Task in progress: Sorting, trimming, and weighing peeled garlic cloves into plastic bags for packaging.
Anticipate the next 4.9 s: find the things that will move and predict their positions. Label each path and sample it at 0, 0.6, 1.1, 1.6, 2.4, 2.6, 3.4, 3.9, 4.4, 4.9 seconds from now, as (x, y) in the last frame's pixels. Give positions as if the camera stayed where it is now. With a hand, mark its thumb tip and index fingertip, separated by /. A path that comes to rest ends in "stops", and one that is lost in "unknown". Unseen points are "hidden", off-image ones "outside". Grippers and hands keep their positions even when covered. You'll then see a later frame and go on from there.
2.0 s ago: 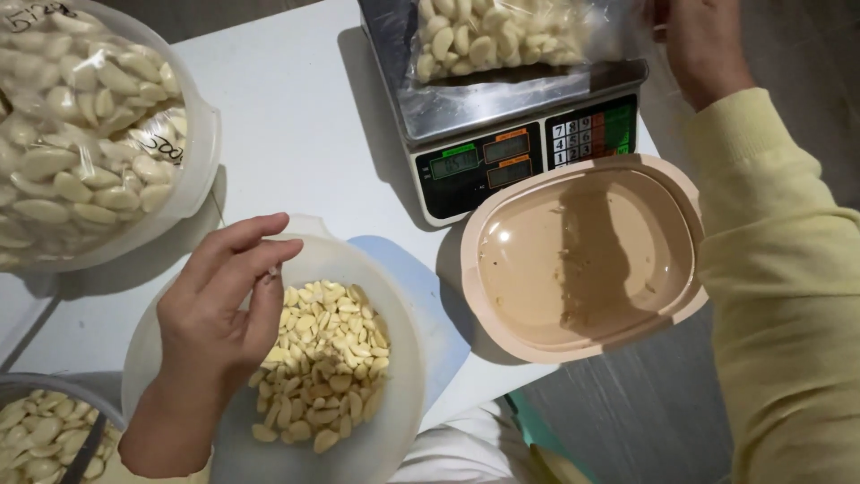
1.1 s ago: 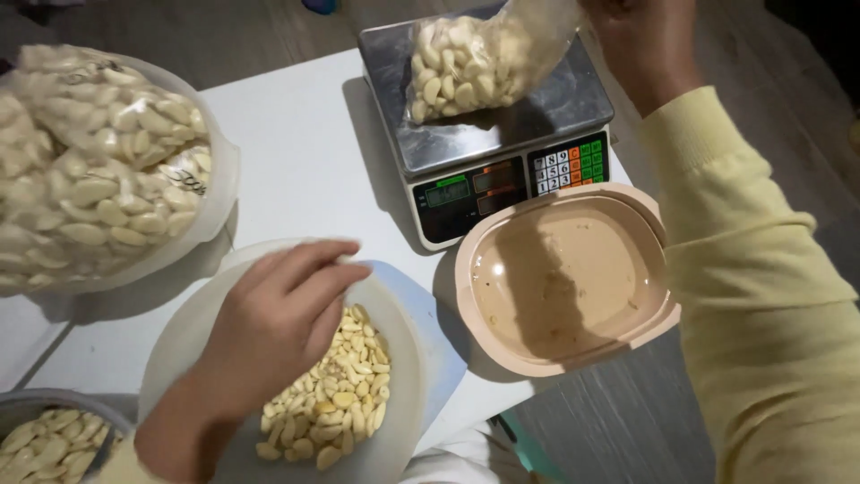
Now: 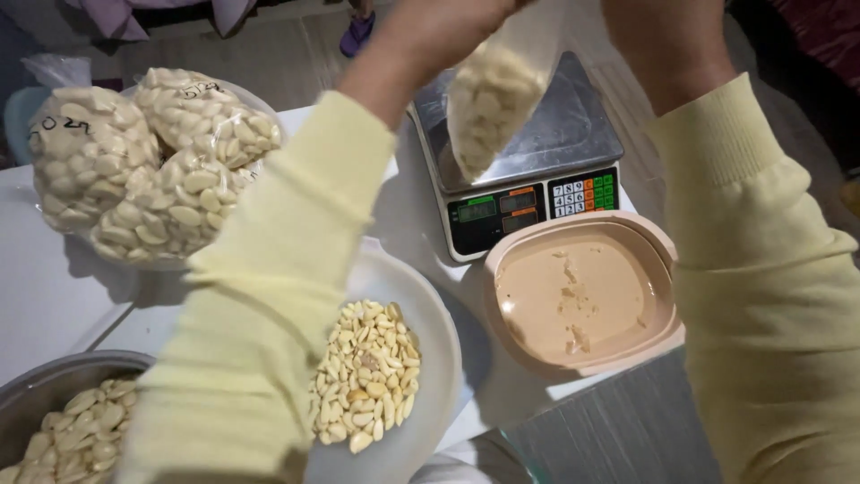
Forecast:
small clear bag of garlic cloves: (463, 170) (384, 441) outside (331, 472) (308, 479) outside (208, 403) (314, 332) (330, 372) (326, 368)

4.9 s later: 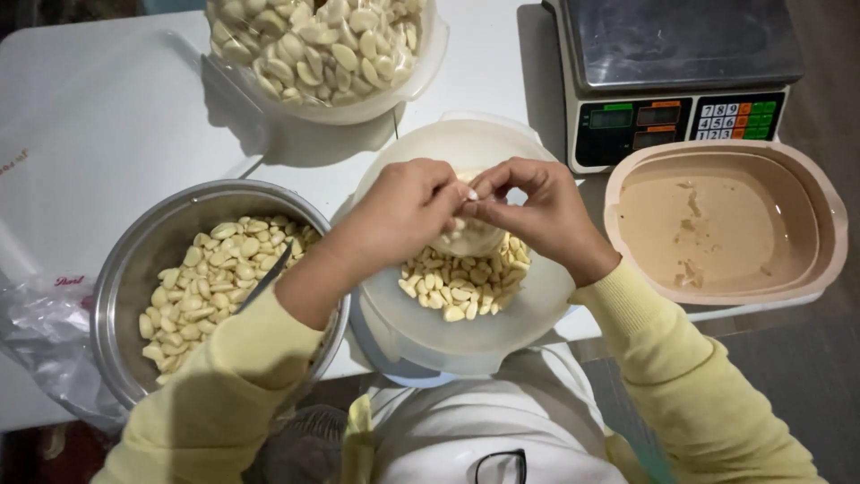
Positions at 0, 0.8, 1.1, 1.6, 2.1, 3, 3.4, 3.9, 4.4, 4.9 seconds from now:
small clear bag of garlic cloves: (470, 229) (475, 231) (479, 230) (468, 238) (471, 245) (457, 235) (459, 235) (462, 235) (461, 217) (509, 184)
left hand: (464, 186)/(458, 209) (470, 210)/(458, 207) (472, 217)/(462, 218) (461, 216)/(463, 208) (463, 224)/(462, 221) (445, 194)/(454, 189) (440, 195)/(448, 193) (447, 192)/(455, 197) (448, 167)/(456, 164) outside
right hand: (465, 213)/(474, 197) (475, 216)/(476, 206) (477, 212)/(478, 202) (478, 223)/(481, 211) (469, 231)/(471, 220) (461, 220)/(463, 213) (449, 209)/(457, 201) (460, 205)/(447, 212) (444, 258)/(460, 156) (506, 253)/(493, 115)

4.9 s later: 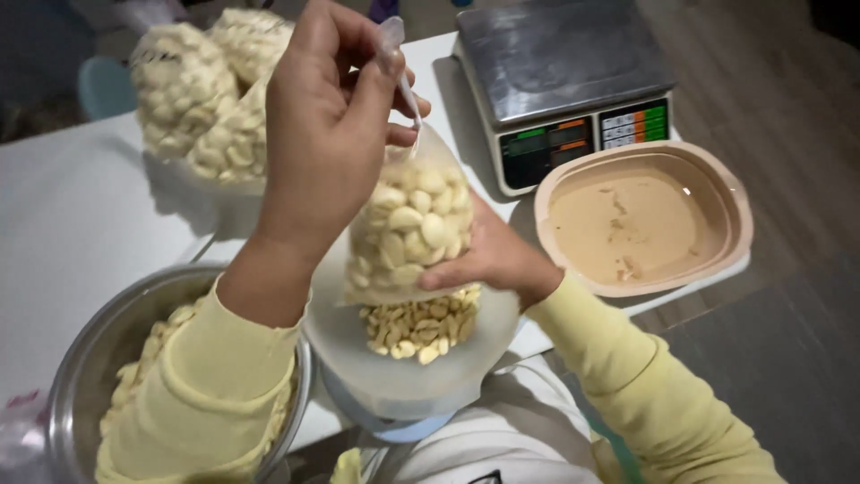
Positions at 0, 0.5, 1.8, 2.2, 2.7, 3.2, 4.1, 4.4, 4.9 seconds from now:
small clear bag of garlic cloves: (410, 226) (546, 68) (557, 50) stops
peach plastic tub: (642, 218) (642, 218) (639, 230) (635, 256) (620, 273) stops
black permanent marker: hidden hidden hidden (679, 175) (679, 175) (747, 127) (722, 141) (711, 154) outside
black marker cap: hidden hidden hidden hidden hidden (723, 171) (642, 180) (635, 185) (670, 214)
left hand: (392, 47)/(384, 56) (409, 190)/(410, 165) (563, 321)/(576, 310) (562, 309)/(576, 304) (554, 320)/(570, 309) (568, 282)/(585, 271) (645, 192)/(639, 171) (625, 205)/(626, 183) (685, 217)/(654, 256)
right hand: (422, 286)/(398, 165) (549, 55)/(544, 59) (700, 166)/(684, 159) (714, 196)/(696, 190) (690, 174)/(683, 171) (735, 148)/(721, 140) (672, 169)/(668, 153) (668, 176)/(656, 163) (811, 138)/(791, 124)

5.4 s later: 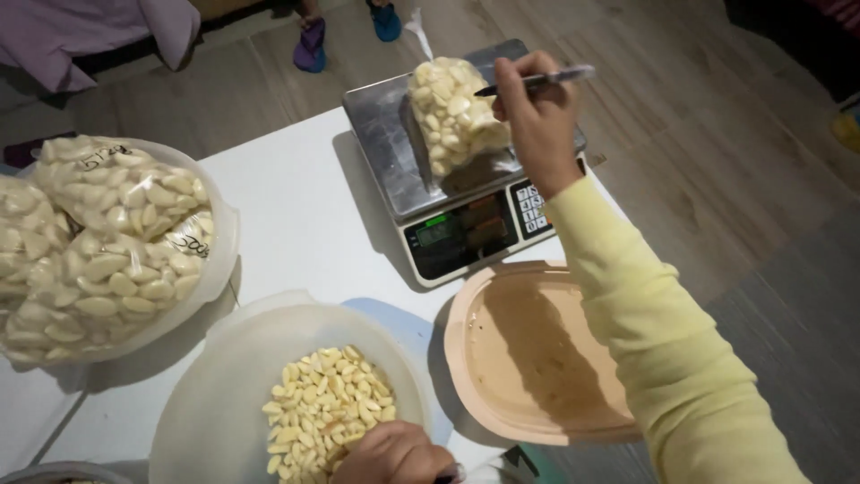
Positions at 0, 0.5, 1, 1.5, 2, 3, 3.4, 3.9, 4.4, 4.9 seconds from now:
black permanent marker: (537, 81) (487, 62) (492, 61) (492, 62) (508, 56) (515, 59) (512, 60) (522, 60) (522, 63) (534, 68)
black marker cap: (447, 476) (380, 468) (384, 463) (385, 462) (384, 460) (385, 456) stops
left hand: (455, 483)/(450, 470) (378, 449)/(388, 471) (380, 448)/(386, 463) (391, 451)/(388, 461) (387, 447)/(386, 458) (380, 446)/(385, 458) (385, 445)/(386, 457) (384, 445)/(385, 457) (380, 443)/(386, 453) (377, 442)/(386, 452)
right hand: (501, 63)/(504, 85) (453, 53)/(467, 77) (463, 52)/(473, 76) (460, 50)/(469, 73) (478, 39)/(486, 63) (490, 42)/(495, 69) (487, 42)/(490, 68) (498, 43)/(498, 68) (497, 46)/(498, 69) (509, 54)/(511, 74)

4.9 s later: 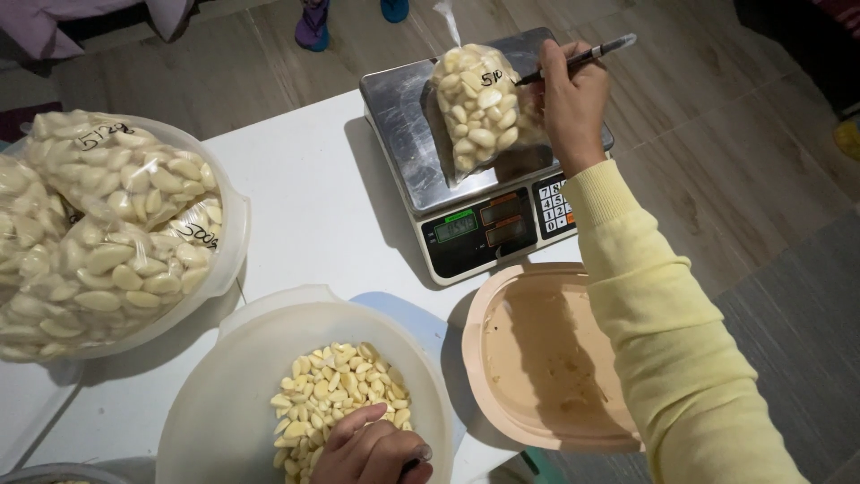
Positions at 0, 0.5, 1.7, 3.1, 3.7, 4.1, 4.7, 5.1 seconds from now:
small clear bag of garlic cloves: (482, 108) (482, 108) (482, 108) (482, 108) (478, 107) (469, 116) (400, 111) outside
black permanent marker: (575, 60) (567, 59) (444, 452) hidden hidden hidden hidden (537, 396)
black marker cap: (414, 463) (415, 459) (387, 431) hidden hidden hidden hidden hidden
left hand: (402, 452)/(412, 463) (424, 457)/(415, 455) (405, 453)/(400, 417) (423, 452)/(421, 387) (412, 474)/(419, 419) (444, 201)/(426, 158) (396, 122)/(373, 92) outside
right hand: (547, 44)/(547, 66) (540, 39)/(536, 63) (454, 326)/(443, 360) (573, 252)/(578, 246) (455, 120)/(502, 93) (458, 131)/(471, 127) (394, 137)/(396, 116) outside

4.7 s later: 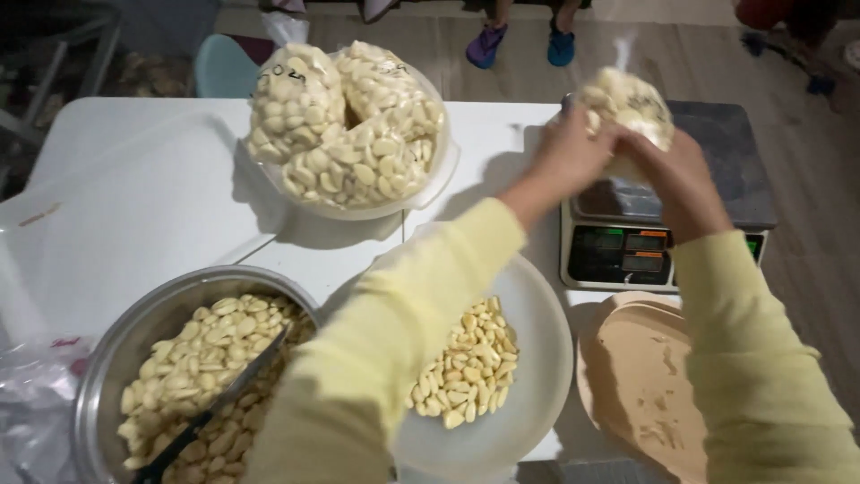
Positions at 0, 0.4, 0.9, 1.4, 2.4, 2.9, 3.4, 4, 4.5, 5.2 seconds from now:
small clear bag of garlic cloves: (625, 118) (377, 38) (340, 70) (364, 89) hidden hidden hidden hidden hidden hidden
green-handled knife: (215, 406) (215, 406) (215, 406) (215, 406) (215, 406) (215, 406) (223, 401) (272, 414) (370, 394) (313, 394)
translucent plastic bowl with loose garlic pieces: (450, 356) (450, 356) (450, 356) (450, 356) (450, 356) (450, 356) (462, 348) (467, 338) (469, 338) (521, 303)
left hand: (617, 125)/(597, 100) (345, 55)/(338, 29) (328, 78)/(304, 36) (366, 101)/(323, 61) (202, 422)/(196, 339) (213, 425)/(193, 404) (217, 413)/(213, 392) (262, 458)/(250, 410) (371, 444)/(352, 380) (344, 449)/(343, 415)
right hand: (616, 135)/(613, 122) (357, 59)/(363, 46) (335, 152)/(394, 69) (353, 168)/(415, 94) (499, 431)/(480, 373) (515, 391)/(531, 338) (510, 396)/(524, 355) (522, 419)/(534, 355) (532, 449)/(549, 366) (592, 432)/(599, 346)

